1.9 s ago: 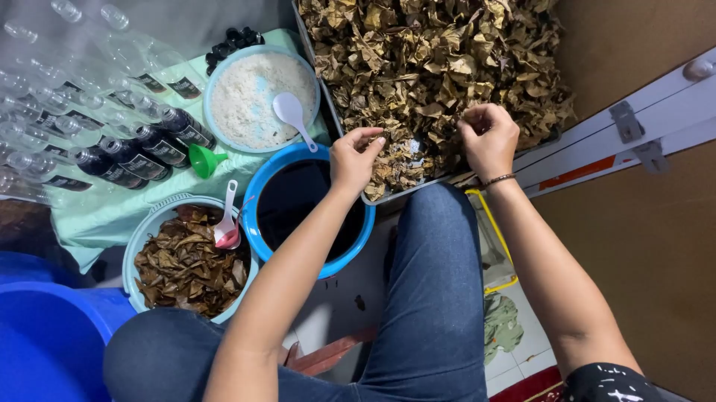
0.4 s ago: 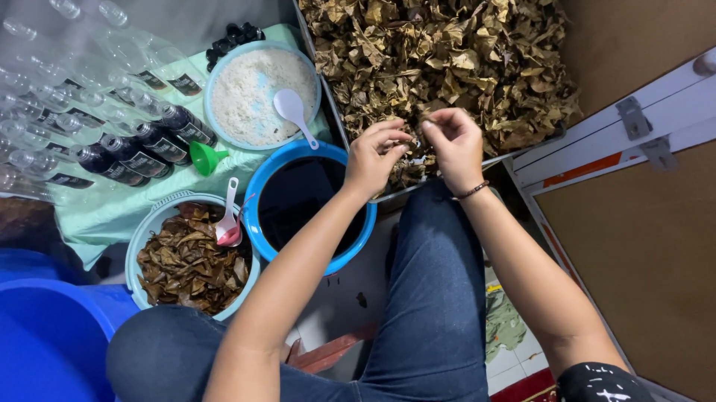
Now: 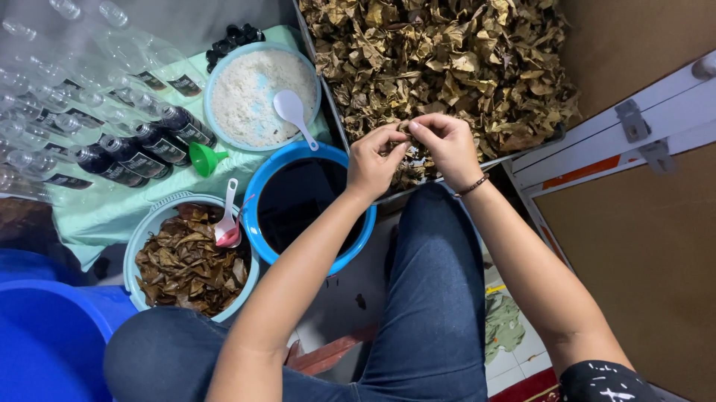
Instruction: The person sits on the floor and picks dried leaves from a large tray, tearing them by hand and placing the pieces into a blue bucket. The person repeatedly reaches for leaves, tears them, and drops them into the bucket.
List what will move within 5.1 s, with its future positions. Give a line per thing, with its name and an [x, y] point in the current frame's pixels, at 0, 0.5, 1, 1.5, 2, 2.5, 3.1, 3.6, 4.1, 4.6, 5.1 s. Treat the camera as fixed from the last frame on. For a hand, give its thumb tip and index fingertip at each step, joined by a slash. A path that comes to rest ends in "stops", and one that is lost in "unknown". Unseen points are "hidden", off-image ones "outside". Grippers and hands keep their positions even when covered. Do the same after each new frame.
small bunch of dried leaves: [404, 127] [403, 129] [373, 138] [366, 134] [383, 135] [393, 125] [393, 122] [401, 125] [379, 127] [382, 129] [372, 129]
left hand: [407, 144]/[407, 138] [403, 143]/[405, 125] [384, 139]/[384, 126] [378, 135]/[377, 121] [395, 138]/[393, 122] [398, 138]/[394, 121] [393, 135]/[390, 117] [400, 135]/[401, 118] [385, 133]/[384, 121] [387, 134]/[383, 122] [379, 132]/[377, 121]
right hand: [410, 127]/[409, 126] [412, 123]/[415, 129] [423, 159]/[420, 149] [427, 131]/[429, 126] [420, 122]/[420, 113] [404, 125]/[402, 116] [398, 125]/[401, 116] [402, 125]/[411, 121] [420, 108]/[415, 108] [410, 135]/[410, 133] [424, 137]/[422, 133]

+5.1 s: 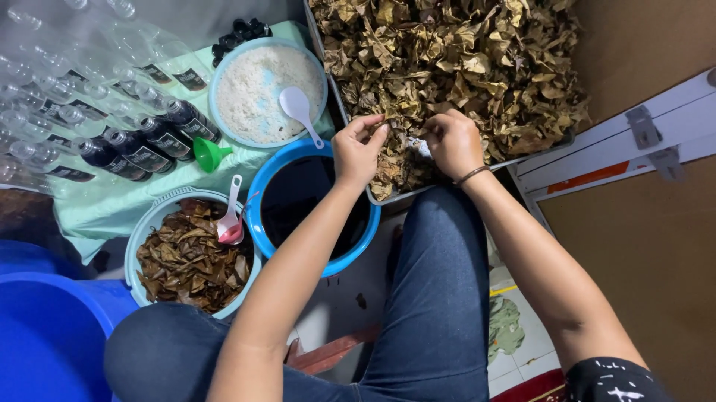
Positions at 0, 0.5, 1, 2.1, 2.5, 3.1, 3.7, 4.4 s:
small bunch of dried leaves: [377, 124] [382, 125] [373, 119] outside outside outside outside outside
left hand: [384, 128]/[382, 116] [392, 128]/[389, 115] [374, 128]/[367, 117] [26, 308]/[2, 304] outside outside outside outside
right hand: [429, 134]/[427, 130] [427, 116]/[428, 106] [385, 122]/[383, 116] outside outside outside outside outside

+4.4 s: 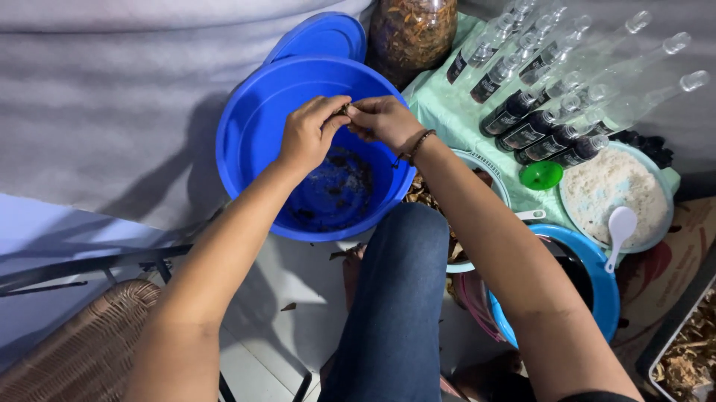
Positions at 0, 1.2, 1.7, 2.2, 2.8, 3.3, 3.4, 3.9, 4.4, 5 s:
small bunch of dried leaves: [345, 109] [338, 108] [338, 108] [323, 104] [331, 108] [330, 103] [328, 105] [322, 109] [331, 111] [311, 109]
left hand: [347, 112]/[349, 96] [333, 112]/[340, 92] [333, 111]/[336, 106] [321, 97]/[327, 103] [327, 99]/[332, 99] [326, 100]/[327, 105] [327, 99]/[328, 102] [315, 100]/[319, 114] [329, 117]/[332, 100] [309, 111]/[316, 107]
right hand: [349, 112]/[347, 116] [344, 105]/[345, 103] [346, 105]/[343, 102] [331, 98]/[328, 94] [333, 101]/[335, 103] [339, 107]/[331, 102] [335, 112]/[332, 81] [323, 104]/[323, 107] [333, 110]/[333, 119] [324, 117]/[312, 101]

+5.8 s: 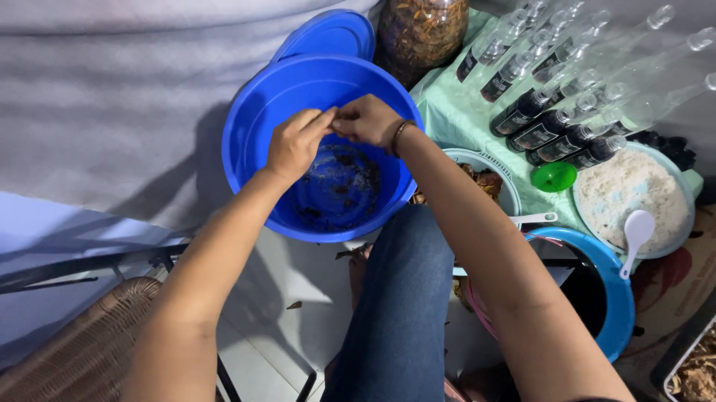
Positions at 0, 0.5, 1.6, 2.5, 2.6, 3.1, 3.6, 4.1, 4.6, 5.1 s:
small bunch of dried leaves: [335, 117] [331, 112] [326, 117] [321, 119] [323, 121] [327, 135] [325, 118] [329, 127] [321, 119] [327, 125]
left hand: [329, 124]/[336, 110] [328, 114]/[328, 114] [318, 117]/[328, 100] [317, 112]/[319, 127] [319, 116]/[319, 132] [322, 134]/[326, 133] [320, 120]/[318, 126] [327, 130]/[327, 122] [317, 121]/[320, 115] [323, 120]/[323, 123]
right hand: [333, 127]/[338, 136] [338, 107]/[337, 111] [330, 122]/[328, 125] [325, 121]/[327, 121] [327, 122]/[327, 127] [332, 138]/[330, 134] [332, 119]/[330, 114] [332, 131]/[336, 141] [330, 123]/[326, 109] [331, 123]/[332, 135]

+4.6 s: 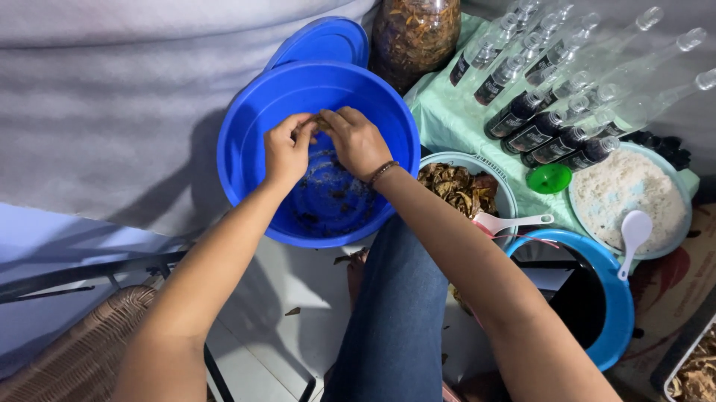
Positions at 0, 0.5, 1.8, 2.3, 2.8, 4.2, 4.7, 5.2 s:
small bunch of dried leaves: hidden hidden hidden hidden hidden outside [703, 298] [690, 286]
left hand: [313, 124]/[315, 118] [319, 123]/[319, 125] [486, 191]/[499, 171] [641, 291]/[670, 281] [665, 329]/[685, 321] outside outside [710, 299]/[703, 282]
right hand: [326, 126]/[322, 112] [327, 126]/[329, 138] outside outside outside outside [699, 347]/[708, 337] [642, 326]/[653, 320]

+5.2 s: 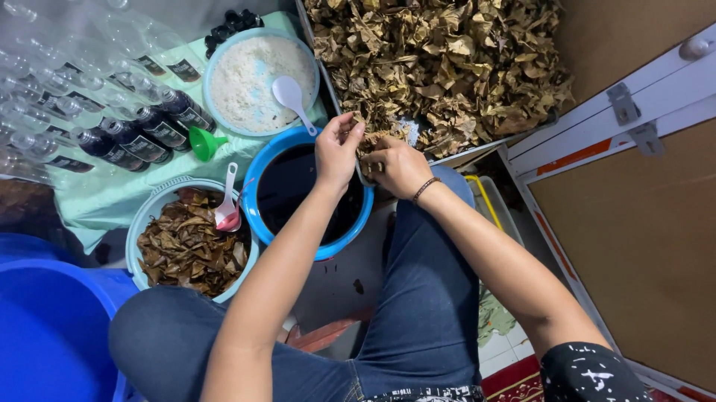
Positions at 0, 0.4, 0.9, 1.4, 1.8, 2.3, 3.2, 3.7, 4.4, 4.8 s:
small bunch of dried leaves: [351, 127] [343, 126] [359, 128] [381, 116] [354, 120] [346, 124] [350, 128] [350, 126] [391, 122] [386, 119]
left hand: [365, 124]/[355, 114] [357, 125]/[352, 111] [371, 131]/[369, 109] [386, 128]/[377, 108] [365, 121]/[356, 109] [360, 123]/[349, 111] [366, 127]/[353, 114] [366, 128]/[354, 116] [388, 135]/[384, 111] [386, 130]/[379, 112]
right hand: [371, 178]/[371, 167] [387, 140]/[383, 139] [409, 114]/[404, 110] [386, 112]/[386, 107] [380, 142]/[375, 135] [381, 174]/[387, 168] [407, 162]/[401, 145] [410, 162]/[413, 148] [396, 138]/[403, 107] [391, 133]/[395, 120]

